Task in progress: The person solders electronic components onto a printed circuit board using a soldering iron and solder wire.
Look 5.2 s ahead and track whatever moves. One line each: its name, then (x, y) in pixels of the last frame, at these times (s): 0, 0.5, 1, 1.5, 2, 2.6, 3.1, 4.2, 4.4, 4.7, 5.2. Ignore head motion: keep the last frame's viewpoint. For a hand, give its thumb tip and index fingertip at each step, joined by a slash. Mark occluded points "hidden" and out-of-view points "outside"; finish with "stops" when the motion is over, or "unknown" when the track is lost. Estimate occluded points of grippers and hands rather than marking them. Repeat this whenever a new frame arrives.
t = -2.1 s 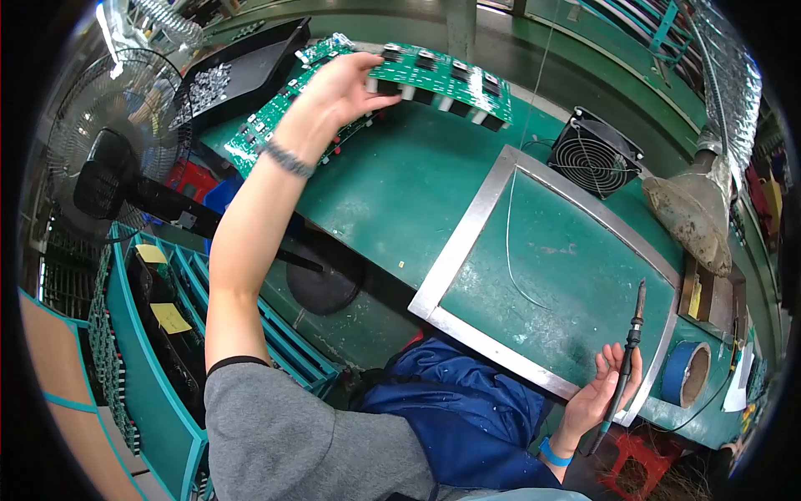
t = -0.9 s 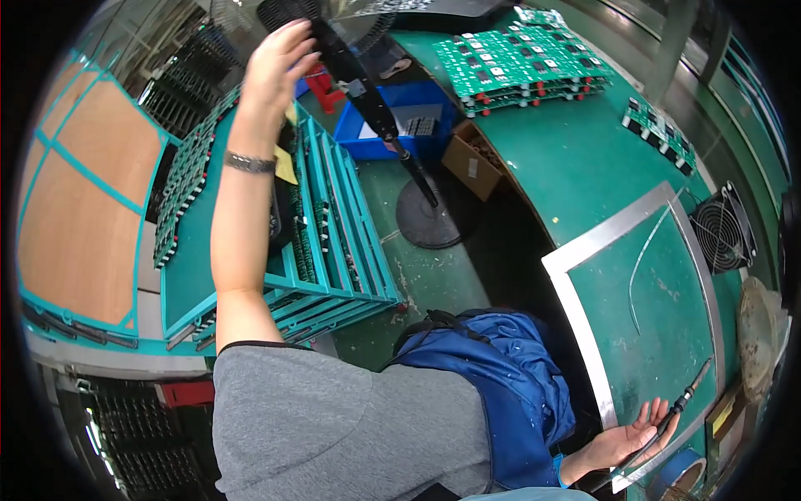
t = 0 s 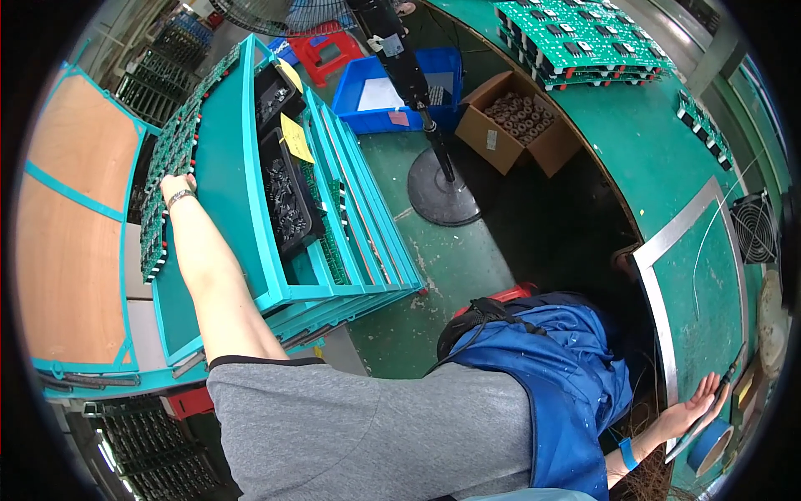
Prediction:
soldering iron: (713, 403) (718, 403) (712, 407) (715, 381) (711, 375) (711, 388) (683, 484) (689, 472) (698, 460) (705, 471) (698, 451)
large green circuit board panel: (168, 169) (172, 155) (179, 133) (177, 164) (166, 204) (387, 86) (722, 385) (706, 376) (714, 361) stops
solder wire: (695, 288) (695, 288) (695, 288) (695, 288) (695, 288) (695, 288) (695, 288) (726, 261) (736, 250) (608, 457) (658, 441)
left hand: (170, 177)/(175, 176) (162, 172)/(174, 174) (153, 165)/(159, 165) (136, 206)/(147, 203) (130, 260)/(133, 248) (196, 207)/(227, 176) (733, 327)/(733, 322) (707, 237)/(713, 239) (690, 379)/(691, 383) (631, 459)/(636, 462) (668, 439)/(685, 441)
right hand: (714, 398)/(724, 385) (716, 398)/(726, 383) (714, 397)/(725, 380) (707, 396)/(720, 373) (705, 383)/(718, 362) (708, 391)/(722, 372) (685, 474)/(698, 474) (671, 451)/(701, 458) (681, 441)/(712, 446) (684, 463)/(708, 464) (672, 454)/(701, 453)

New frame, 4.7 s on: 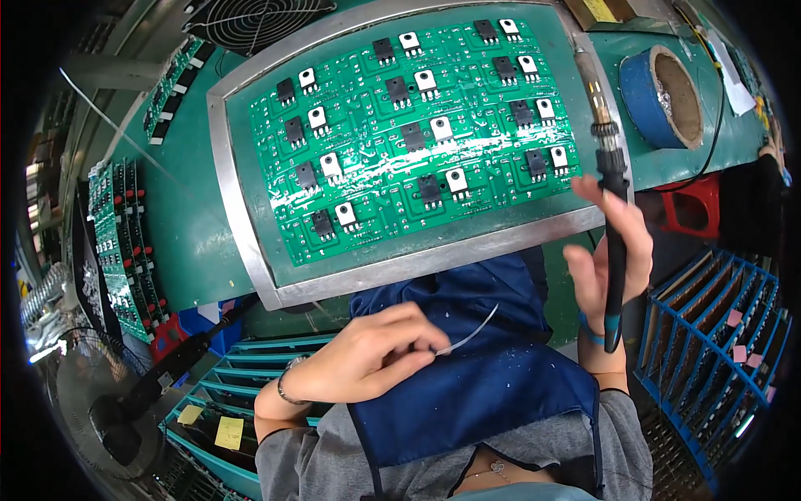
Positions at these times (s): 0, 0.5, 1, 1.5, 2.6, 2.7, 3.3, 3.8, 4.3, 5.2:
soldering iron: (613, 194) (520, 235) (602, 178) (647, 170) (591, 252) (570, 260) (468, 294) (463, 289) (456, 288) (452, 293)
solder wire: (444, 351) (456, 295) (270, 225) (333, 223) (350, 249) (349, 250) (351, 255) (356, 260) stops
left hand: (426, 359)/(444, 349) (424, 313)/(441, 292) (267, 234)/(264, 225) (314, 241)/(310, 229) (324, 259)/(313, 244) (324, 259)/(313, 245) (330, 263)/(315, 254) (336, 266)/(320, 255) stops
right hand: (544, 250)/(596, 190) (495, 280)/(494, 265) (561, 173)/(586, 137) (641, 163)/(645, 133) (605, 322)/(628, 257) (584, 328)/(607, 265) (467, 331)/(463, 303) (463, 325)/(460, 297) (457, 324)/(448, 299) (450, 332)/(451, 305)

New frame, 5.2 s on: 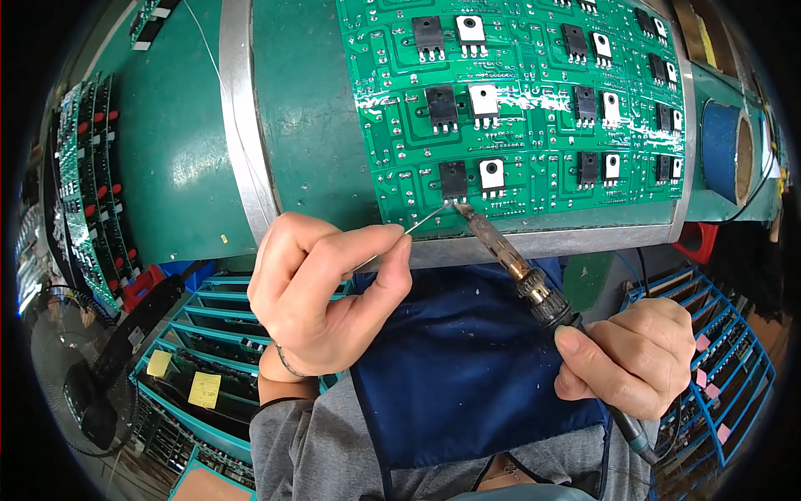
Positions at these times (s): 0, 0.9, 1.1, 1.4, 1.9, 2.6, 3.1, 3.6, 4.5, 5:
soldering iron: (561, 321) (563, 326) (587, 325) (591, 327) (564, 318) (567, 330) (601, 322) (601, 307) (609, 302) (608, 303)
solder wire: (407, 233) (402, 233) (425, 238) (415, 237) hidden hidden (440, 234) (449, 227) (464, 216) (462, 217)
left hand: (393, 247)/(384, 233) (389, 247)/(382, 230) (409, 252)/(404, 233) (403, 249)/(399, 233) unknown
right hand: (549, 361)/(563, 338) (558, 358)/(565, 344) (585, 356)/(591, 344) (586, 352)/(591, 343) (556, 348)/(560, 333) (558, 365)/(565, 345) (596, 361)/(604, 339) (591, 352)/(601, 321) (598, 363)/(618, 311) (597, 370)/(618, 310)

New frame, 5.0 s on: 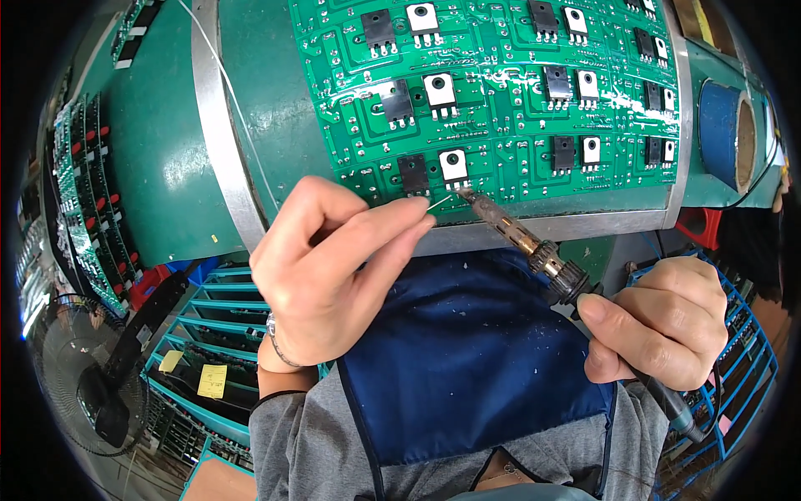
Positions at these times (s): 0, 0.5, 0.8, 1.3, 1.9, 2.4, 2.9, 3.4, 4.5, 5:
soldering iron: (583, 298) (599, 312) (603, 287) (555, 243) (553, 240) (552, 238) (551, 238) (550, 235) (591, 232) (590, 231)
solder wire: (431, 208) (382, 202) (374, 169) (376, 151) (378, 150) (383, 144) (382, 141) (365, 142) (423, 137) (420, 137)
left hand: (406, 224)/(406, 196) (366, 215)/(360, 188) (359, 189)/(351, 162) (358, 172)/(354, 145) (359, 171)/(354, 142) (362, 165)/(363, 137) (361, 162)/(359, 133) (343, 163)/(343, 131) (396, 161)/(403, 127) (393, 161)/(399, 126)
right hand: (570, 368)/(593, 306) (581, 388)/(612, 323) (590, 356)/(617, 298) (564, 296)/(567, 243) (549, 286)/(557, 248) (547, 289)/(556, 246) (558, 301)/(563, 242) (561, 297)/(566, 242) (586, 293)/(600, 234) (584, 300)/(598, 235)

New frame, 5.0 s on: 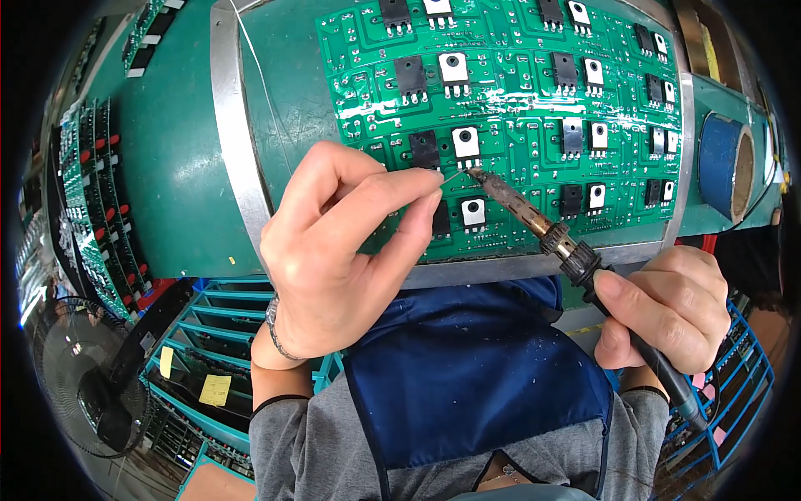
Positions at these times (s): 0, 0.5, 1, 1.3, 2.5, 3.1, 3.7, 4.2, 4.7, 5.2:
soldering iron: (592, 276) (593, 277) (593, 278) (593, 278) (715, 281) (686, 239) (674, 293) (636, 311) (567, 299) (551, 298)
large green circuit board panel: (519, 132) (519, 132) (519, 132) (519, 132) (519, 132) (555, 129) (544, 180) (532, 183) stops
solder wire: (444, 182) (450, 176) (455, 173) (439, 185) (377, 267) (413, 275) (387, 331) (391, 186) (397, 183) (408, 179)
left hand: (416, 201)/(427, 173) (421, 196)/(432, 167) (423, 193)/(438, 167) (410, 201)/(420, 176) (375, 280)/(370, 270) (405, 286)/(403, 274) (370, 335)/(377, 326) (375, 200)/(371, 172) (377, 196)/(374, 171) (383, 194)/(384, 170)
right hand: (583, 334)/(599, 280) (588, 328)/(600, 279) (597, 330)/(606, 283) (595, 324)/(605, 282) (723, 256)/(735, 238) (682, 212)/(700, 185) (677, 292)/(692, 259) (617, 357)/(666, 315) (560, 335)/(576, 300) (540, 333)/(558, 305)

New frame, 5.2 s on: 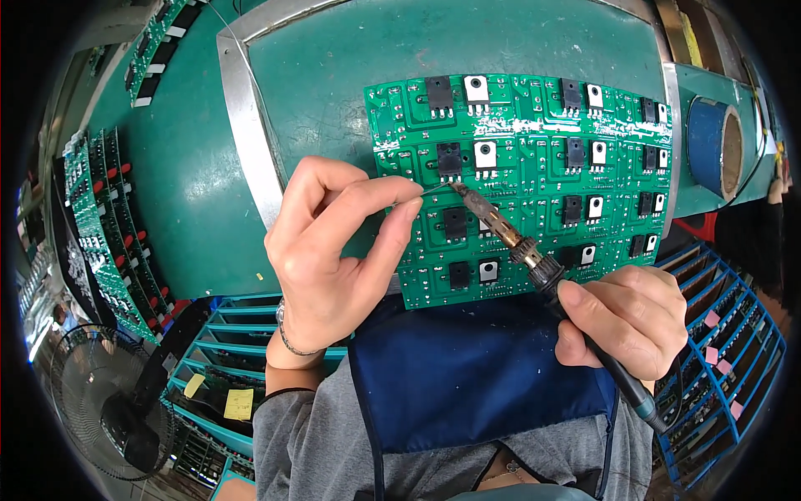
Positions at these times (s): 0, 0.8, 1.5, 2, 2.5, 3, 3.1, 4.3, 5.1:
soldering iron: (556, 286) (553, 284) (554, 284) (570, 294) (587, 281) (586, 278) (587, 278) (584, 277) (615, 250)
solder wire: (423, 192) (431, 182) (433, 186) (430, 172) (462, 181) (464, 183) (465, 183) (463, 181) (415, 117)
left hand: (401, 207)/(402, 186) (408, 193)/(414, 175) (410, 199)/(414, 176) (401, 189)/(411, 165) (433, 192)/(442, 173) (433, 195)/(445, 174) (433, 195)/(445, 173) (433, 190)/(446, 170) (388, 127)/(399, 107)
right hand: (549, 317)/(561, 291) (551, 311)/(556, 293) (549, 312)/(558, 290) (565, 322)/(577, 296) (581, 318)/(597, 283) (581, 315)/(594, 280) (581, 315)/(594, 280) (580, 311)/(595, 280) (610, 297)/(632, 253)

